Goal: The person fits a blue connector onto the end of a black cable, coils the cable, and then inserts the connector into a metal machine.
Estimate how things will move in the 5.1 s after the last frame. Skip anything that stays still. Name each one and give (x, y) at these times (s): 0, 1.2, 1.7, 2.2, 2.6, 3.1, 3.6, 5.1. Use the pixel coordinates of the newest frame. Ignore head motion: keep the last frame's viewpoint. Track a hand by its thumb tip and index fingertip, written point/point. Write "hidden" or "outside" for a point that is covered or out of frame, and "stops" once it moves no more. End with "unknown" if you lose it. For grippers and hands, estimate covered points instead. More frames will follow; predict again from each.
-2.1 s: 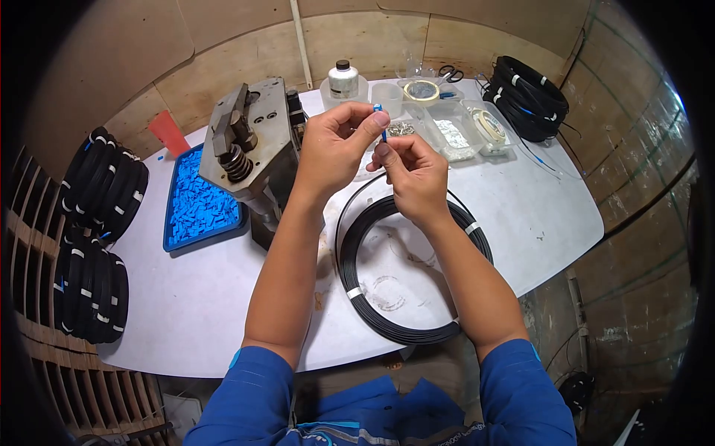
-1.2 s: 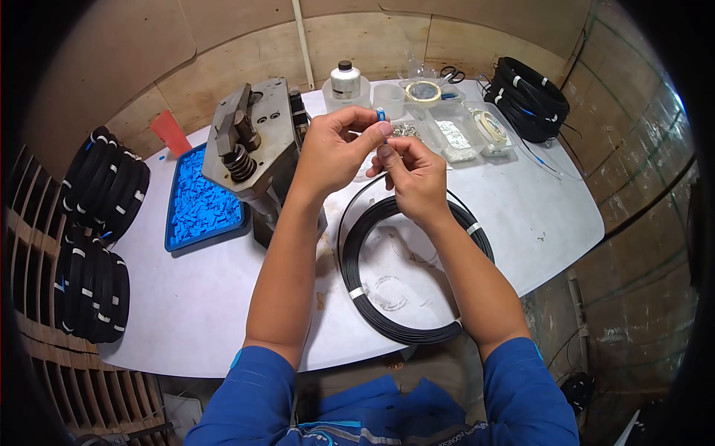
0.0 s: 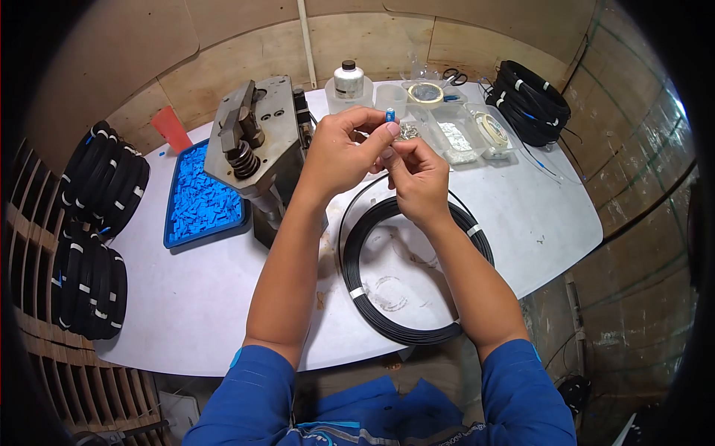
left hand: (397, 131)/(393, 128) (397, 131)/(393, 130) (397, 134)/(389, 135) (400, 136)/(395, 128) (401, 136)/(396, 131) (395, 129)/(400, 121) (388, 120)/(382, 118) (389, 122)/(383, 124)

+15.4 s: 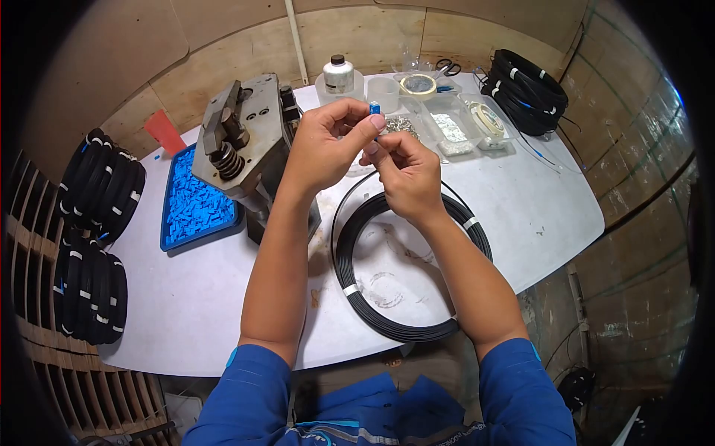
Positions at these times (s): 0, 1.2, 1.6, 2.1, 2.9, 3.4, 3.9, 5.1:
left hand: (382, 122)/(377, 121) (392, 126)/(389, 131) (388, 126)/(384, 129) (390, 125)/(385, 128) (385, 131)/(387, 125) (386, 124)/(383, 124) (385, 125)/(381, 125) (389, 130)/(384, 131)

